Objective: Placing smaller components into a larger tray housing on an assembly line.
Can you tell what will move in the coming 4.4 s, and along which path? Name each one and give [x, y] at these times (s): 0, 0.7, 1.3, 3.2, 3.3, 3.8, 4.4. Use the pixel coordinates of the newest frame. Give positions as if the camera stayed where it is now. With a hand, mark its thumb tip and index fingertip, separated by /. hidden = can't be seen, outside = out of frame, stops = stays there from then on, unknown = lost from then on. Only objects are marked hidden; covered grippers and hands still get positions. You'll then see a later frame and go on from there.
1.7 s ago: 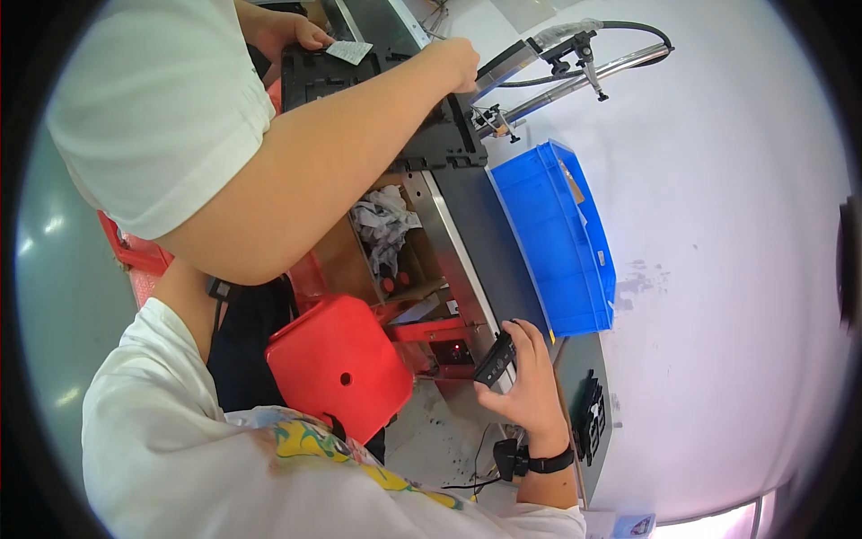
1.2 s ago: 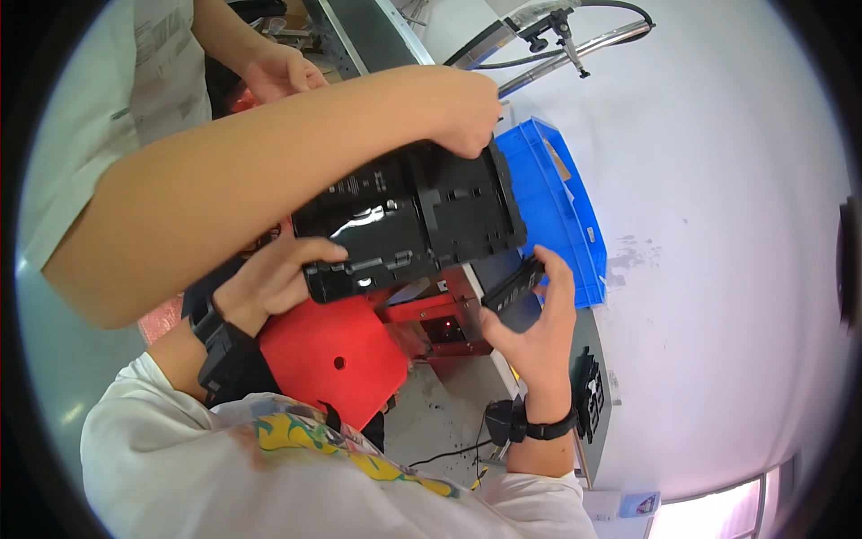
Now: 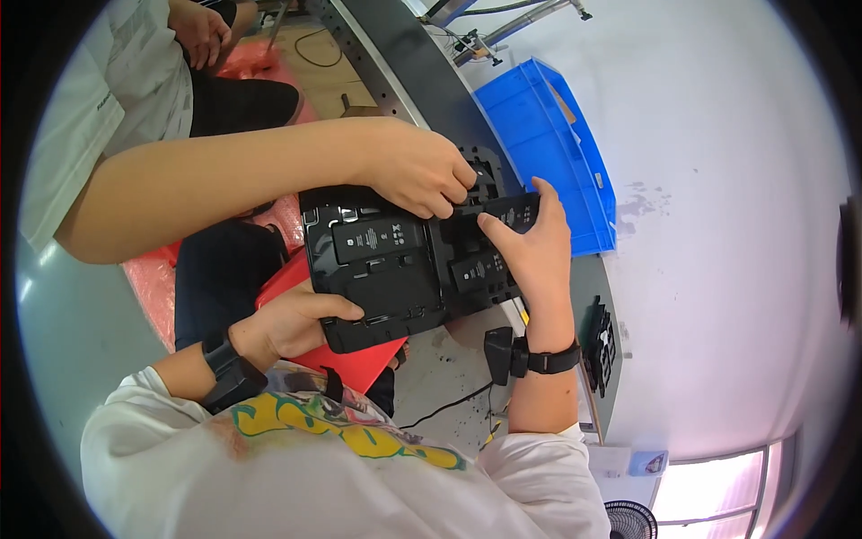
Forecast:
black phone battery: [510, 214] [520, 227] [525, 244] [538, 280] [537, 280] [545, 268] [462, 221]
black phone battery: [480, 269] [464, 258] [482, 273] [480, 295] [480, 294] [483, 298] [475, 303]
left hand: [359, 312]/[385, 276] [350, 316]/[378, 280] [352, 319]/[382, 280] [356, 329]/[387, 299] [356, 330]/[389, 300] [354, 331]/[386, 301] [346, 338]/[379, 304]
right hand: [488, 219]/[540, 181] [495, 226]/[541, 203] [515, 247]/[536, 228] [556, 269]/[543, 259] [554, 269]/[542, 259] [546, 256]/[554, 247] [516, 268]/[527, 247]

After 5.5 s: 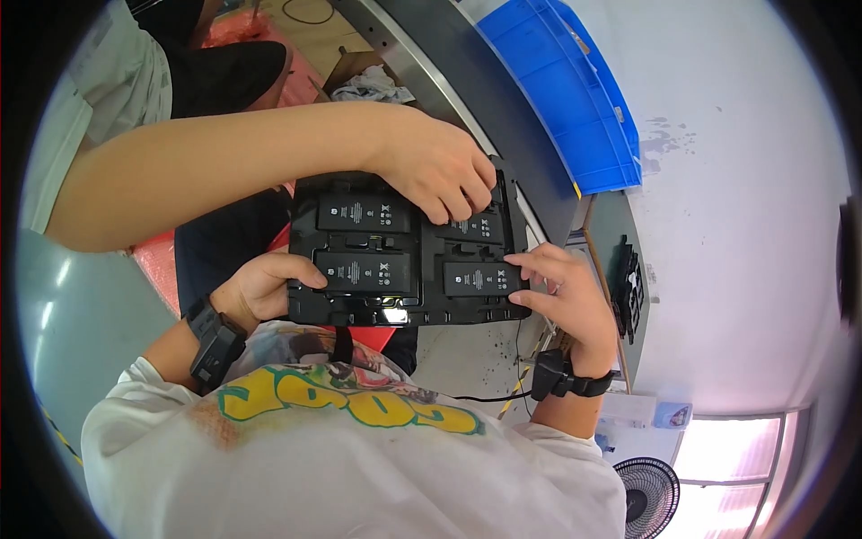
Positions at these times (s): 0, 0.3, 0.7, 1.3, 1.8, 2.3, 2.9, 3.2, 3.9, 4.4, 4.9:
black plastic tray: [409, 243] [414, 248] [411, 242] [418, 246] [429, 253] [419, 239] [398, 246] [397, 245] [403, 255] [400, 254] [399, 261]
black phone battery: hidden hidden hidden [491, 190] [496, 192] [502, 194] [467, 201] [469, 200] [466, 209] [471, 205] [463, 214]
black phone battery: [481, 279] [476, 282] [468, 276] [467, 284] [474, 292] [467, 290] [441, 293] [438, 292] [452, 305] [447, 303] [445, 306]
left hand: [446, 210]/[445, 210] [328, 343]/[352, 330] [312, 281]/[347, 249] [458, 197]/[484, 206] [495, 220]/[500, 218] [311, 222]/[350, 229] [306, 214]/[335, 226] [302, 211]/[333, 221] [307, 220]/[336, 228] [313, 217]/[338, 222] [313, 246]/[336, 241]
right hand: [519, 301]/[512, 260] [518, 300]/[514, 267] [504, 302]/[500, 254] [502, 304]/[503, 268] [529, 287]/[546, 260] [514, 288]/[509, 264] [489, 294]/[490, 265] [486, 295]/[488, 266] [501, 301]/[501, 271] [492, 301]/[496, 270] [491, 301]/[492, 271]

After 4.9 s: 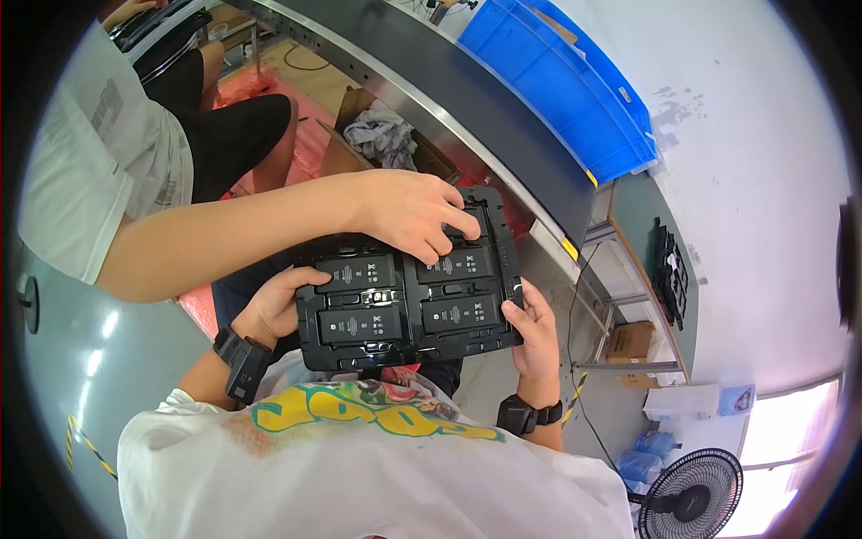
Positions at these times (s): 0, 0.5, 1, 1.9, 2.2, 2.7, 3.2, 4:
black phone battery: [461, 221] [464, 220] hidden hidden hidden [458, 207] [446, 211] [435, 208]
left hand: [324, 274]/[348, 268] [321, 278]/[345, 271] [312, 271]/[332, 259] [469, 236]/[470, 229] [460, 251]/[467, 251] [313, 276]/[335, 259] [309, 279]/[327, 262] [304, 278]/[330, 254]

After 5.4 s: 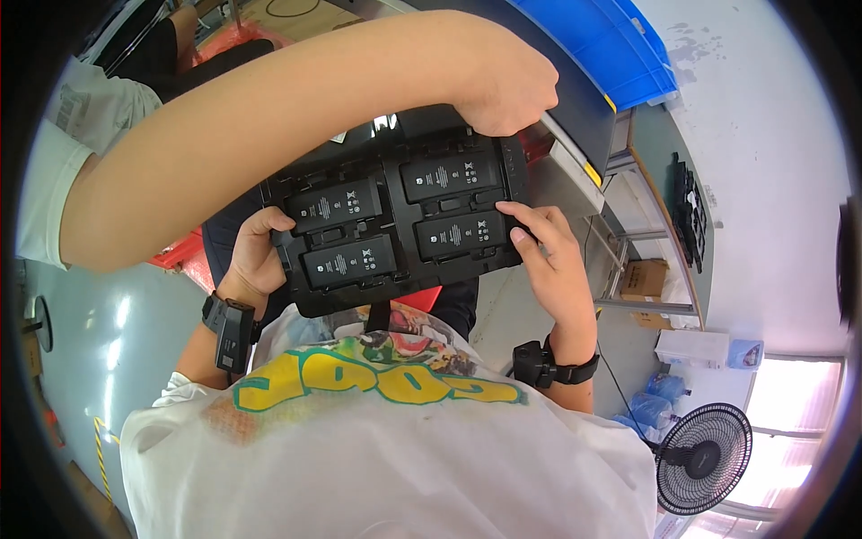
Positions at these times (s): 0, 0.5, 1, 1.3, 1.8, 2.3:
black plastic tray: [393, 205] [389, 205] [390, 181] [394, 183] [395, 202] [389, 150]
black phone battery: hidden hidden [434, 111] [441, 115] [450, 137] [425, 59]
black phone battery: [461, 234] [457, 234] [464, 229] [466, 229] [466, 248] [483, 169]
left hand: [284, 219]/[326, 197] [467, 134]/[453, 132] [263, 159]/[304, 134] [289, 226]/[331, 195] [296, 234]/[341, 207] [293, 204]/[334, 171]
right hand: [519, 231]/[503, 207] [517, 237]/[500, 206] [528, 224]/[546, 174] [524, 223]/[541, 180] [515, 222]/[530, 179] [537, 211]/[561, 177]

